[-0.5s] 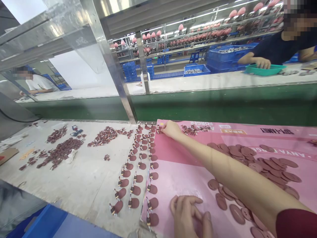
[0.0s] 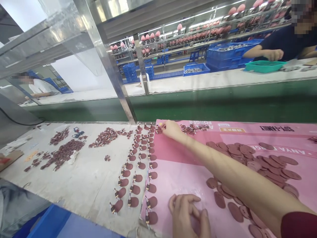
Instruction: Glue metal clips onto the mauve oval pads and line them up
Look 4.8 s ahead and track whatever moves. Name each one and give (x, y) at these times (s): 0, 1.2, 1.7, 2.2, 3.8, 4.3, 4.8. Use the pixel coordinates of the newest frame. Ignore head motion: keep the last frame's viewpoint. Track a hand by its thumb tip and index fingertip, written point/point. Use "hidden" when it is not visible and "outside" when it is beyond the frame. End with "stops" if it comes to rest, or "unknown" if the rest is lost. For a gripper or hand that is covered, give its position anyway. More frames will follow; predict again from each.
mauve oval pad with metal clip: (159, 130) (166, 140) (166, 141) (166, 141) (161, 131) stops
left hand: (198, 213)/(200, 203) (199, 215)/(202, 205) (199, 215)/(202, 206) (199, 215)/(202, 205) (198, 215)/(201, 204) (200, 210)/(201, 202) (211, 188)/(213, 180)
right hand: (158, 130)/(159, 127) (163, 141)/(162, 144) (163, 140)/(166, 146) (164, 140)/(165, 145) (160, 135)/(157, 126) (208, 153)/(204, 146) unknown

